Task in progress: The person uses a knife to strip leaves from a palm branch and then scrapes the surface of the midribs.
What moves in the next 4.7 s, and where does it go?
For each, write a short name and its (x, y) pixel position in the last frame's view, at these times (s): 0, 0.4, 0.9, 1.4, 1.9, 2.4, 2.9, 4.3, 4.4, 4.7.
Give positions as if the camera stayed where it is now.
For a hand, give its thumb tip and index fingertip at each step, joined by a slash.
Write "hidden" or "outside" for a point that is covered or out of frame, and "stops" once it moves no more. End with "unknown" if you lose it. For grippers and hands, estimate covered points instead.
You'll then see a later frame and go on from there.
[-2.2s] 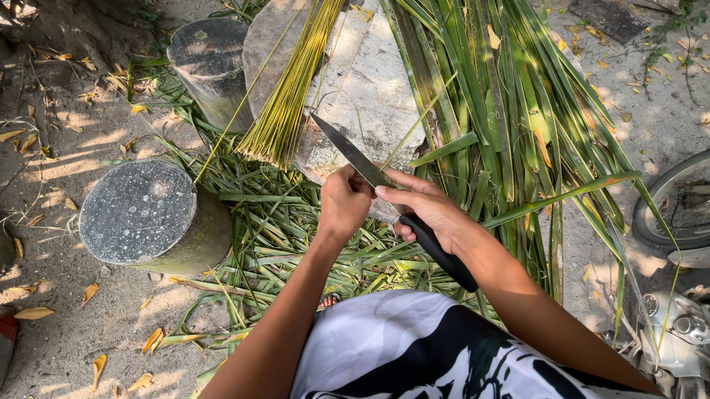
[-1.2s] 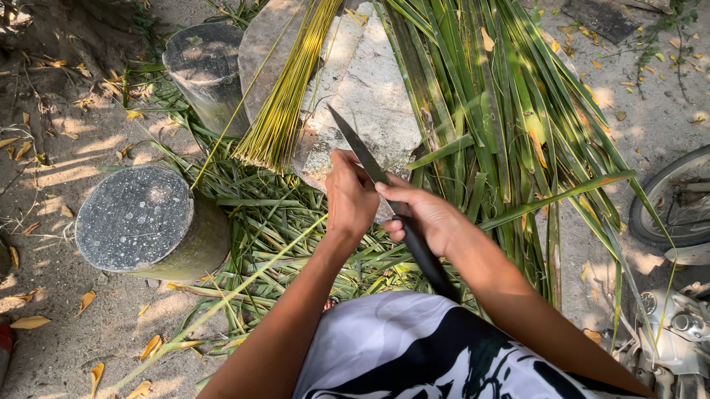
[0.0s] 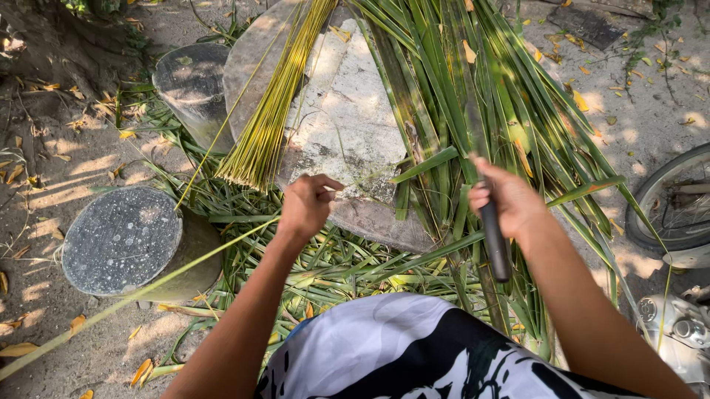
black-handled knife: (484, 183) (396, 201) (530, 175) (397, 201) (414, 196) (459, 194) (488, 221) (521, 169) (525, 165) (464, 164)
thin yellow-green palm midrib: (283, 216) (328, 223) (253, 212) (368, 178) (288, 60) hidden hidden hidden hidden hidden
long green palm leaflet with midrib: hidden hidden hidden hidden hidden hidden (476, 142) (511, 132) (501, 118) (500, 133)
left hand: (315, 195)/(334, 188) (377, 185)/(364, 167) (306, 209)/(319, 208) (343, 163)/(348, 173) (285, 106)/(303, 124) (283, 143)/(278, 135) (389, 190)/(394, 192) (481, 168)/(481, 175) (462, 158)/(463, 154) (436, 157)/(446, 141)
right hand: (480, 160)/(472, 162) (388, 187)/(390, 189) (520, 149)/(520, 153) (376, 207)/(378, 208) (402, 189)/(417, 172) (440, 192)/(443, 197) (466, 210)/(490, 201) (512, 147)/(507, 152) (532, 147)/(504, 153) (467, 157)/(459, 160)

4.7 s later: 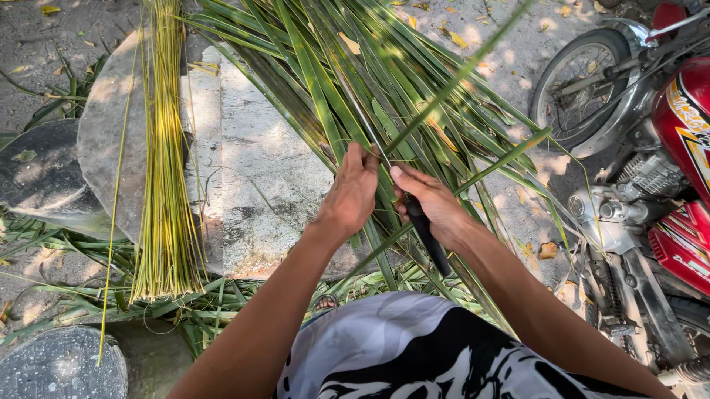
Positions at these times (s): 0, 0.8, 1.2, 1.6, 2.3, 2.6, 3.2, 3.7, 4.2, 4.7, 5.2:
black-handled knife: (396, 180) (383, 178) (384, 174) (379, 178) (374, 178) (351, 173) (389, 148) (337, 188) (356, 182) (399, 174) (403, 170)
long green palm leaflet with midrib: (416, 124) (444, 147) (439, 147) (414, 122) (427, 122) (428, 134) (368, 108) (393, 116) (396, 126) (358, 146) (303, 161)
left hand: (364, 178)/(368, 155) (353, 167)/(355, 165) (356, 177)/(357, 173) (355, 167)/(355, 168) (350, 170)/(348, 159) (326, 169)/(335, 153) (305, 160)/(304, 152) (311, 171)/(312, 168) (302, 183)/(300, 186) (277, 176)/(277, 175) (307, 167)/(309, 147)
right hand: (397, 173)/(389, 175) (388, 160)/(378, 177) (387, 150)/(385, 176) (381, 161)/(378, 180) (365, 152)/(369, 171) (345, 169)/(346, 160) (369, 139)/(380, 114) (326, 173)/(326, 164) (343, 163)/(350, 159) (390, 151)/(398, 150) (396, 150)/(400, 151)

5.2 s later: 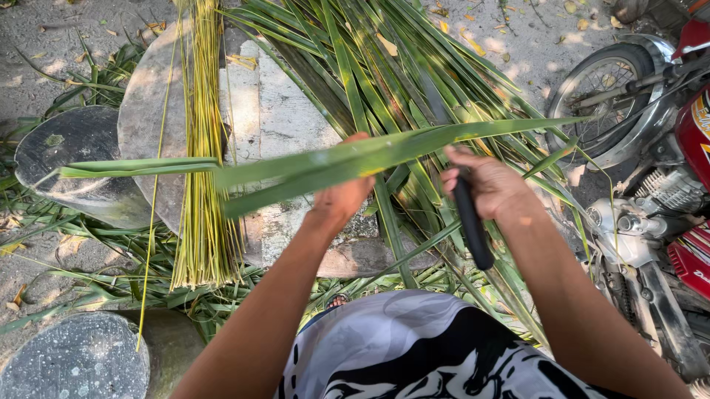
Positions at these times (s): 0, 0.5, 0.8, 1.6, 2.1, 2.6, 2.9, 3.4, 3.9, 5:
black-handled knife: (456, 168) (460, 194) (542, 188) (451, 207) (490, 149) (563, 152) (548, 161) (547, 174) (465, 195) (389, 312)
long green palm leaflet with midrib: (349, 157) (387, 174) (375, 197) (428, 210) (451, 156) (468, 174) (438, 172) (440, 173) (438, 184) (333, 200)
long green palm leaf strip: hidden (333, 162) (403, 186) (415, 180) stops
long green palm leaf strip: hidden (439, 155) (454, 172) (469, 120) (319, 289) hidden hidden hidden hidden hidden
left hand: (362, 162)/(365, 143) (441, 175)/(439, 176) (399, 191)/(400, 191) (418, 153)/(427, 153) (291, 208)/(304, 202) (376, 243)/(367, 240) (409, 232)/(402, 221) (379, 193)/(382, 176) (410, 201)/(420, 192) (292, 289)/(303, 300)
right hand: (452, 149)/(453, 150) (454, 178)/(458, 170) (542, 173)/(540, 179) (430, 216)/(427, 214) (466, 133)/(460, 134) (559, 120)/(558, 121) (547, 135)/(538, 129) (536, 146)/(527, 145) (441, 191)/(442, 187) (367, 309)/(360, 270)

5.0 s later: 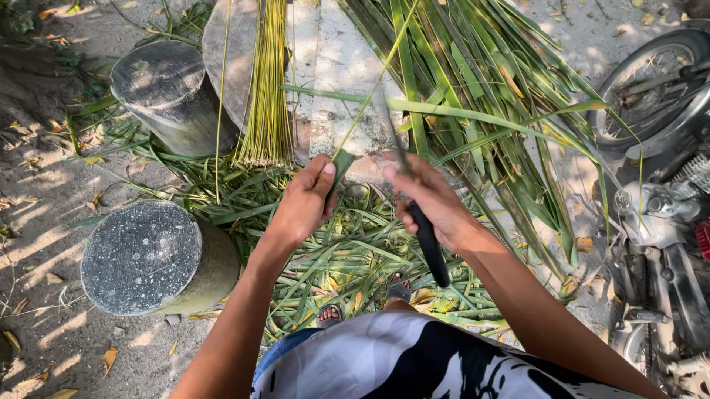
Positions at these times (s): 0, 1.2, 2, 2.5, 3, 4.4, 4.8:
black-handled knife: (408, 188) (390, 205) (461, 190) (418, 186) (481, 170) (417, 200) (421, 200)
long green palm leaflet with midrib: (372, 94) (384, 165) (392, 160) (393, 162) (389, 170) (421, 160) (433, 177)
left hand: (329, 168)/(335, 187) (323, 198)/(333, 177) (304, 186)/(316, 180) (347, 185)/(347, 169) (322, 189)/(335, 193) (343, 194)/(332, 186) (344, 196)/(331, 196)
right hand: (391, 174)/(387, 159) (381, 188)/(375, 174) (447, 147)/(436, 139) (402, 164)/(407, 156) (473, 150)/(474, 146) (405, 172)/(407, 163) (416, 180)/(413, 166)

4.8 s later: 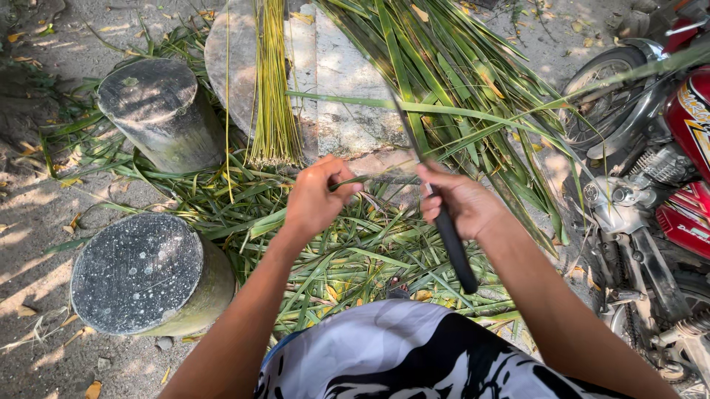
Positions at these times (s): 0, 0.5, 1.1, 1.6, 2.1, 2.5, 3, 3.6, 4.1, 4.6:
black-handled knife: (428, 188) (398, 200) (492, 177) (440, 186) (479, 184) (529, 187) (431, 198) (428, 198) (512, 188) (429, 208)
long green palm leaflet with midrib: (438, 166) (428, 162) (415, 158) (411, 167) (345, 177) (296, 187) (376, 186) (406, 177) (372, 187) (395, 192)
left hand: (357, 188)/(346, 189) (367, 181)/(362, 180) (301, 195)/(293, 195) (398, 171)/(401, 172) (351, 174)/(356, 175) (305, 181)/(305, 179) (354, 194)/(359, 190) (402, 174)/(404, 176) (342, 195)/(344, 198) (370, 183)/(375, 188)
right hand: (424, 169)/(418, 159) (387, 190)/(381, 174) (488, 143)/(481, 140) (432, 164)/(433, 163) (476, 161)/(475, 165) (533, 162)/(531, 170) (420, 182)/(418, 169) (420, 184)/(417, 166) (511, 160)/(512, 162) (419, 194)/(419, 180)

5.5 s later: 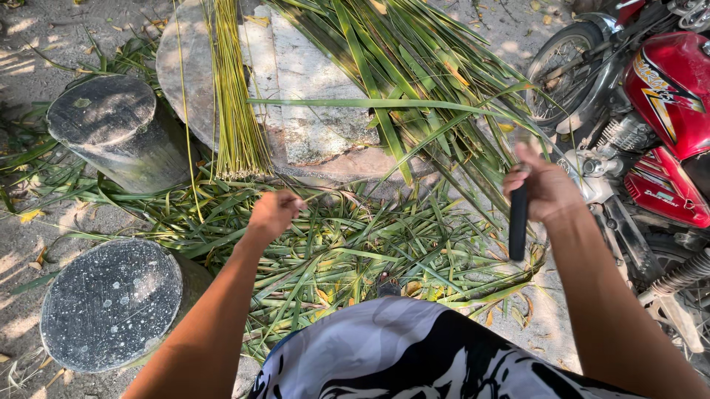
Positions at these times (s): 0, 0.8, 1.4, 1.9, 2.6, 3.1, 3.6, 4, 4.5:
black-handled knife: (520, 177) (387, 218) (371, 184) (382, 184) (434, 184) (403, 182) (376, 182) (456, 179) (454, 171)
long green palm leaflet with midrib: (327, 193) (343, 191) (380, 178) (347, 182) (271, 193) (283, 187) (285, 215) (264, 217) (270, 213)
left hand: (300, 202)/(303, 208) (299, 154)/(302, 146) (253, 199)/(218, 170) (348, 179)/(347, 193) (283, 190)/(285, 193) (281, 188)/(282, 189) (341, 176)/(346, 173) (315, 194)/(323, 193) (318, 189)/(327, 185)
right hand: (518, 144)/(518, 147) (379, 198)/(366, 197) (356, 189)/(362, 187) (359, 182)/(385, 168) (425, 154)/(419, 167) (394, 153)/(380, 146) (360, 171)/(360, 168) (442, 159)/(441, 163) (438, 159)/(446, 144)

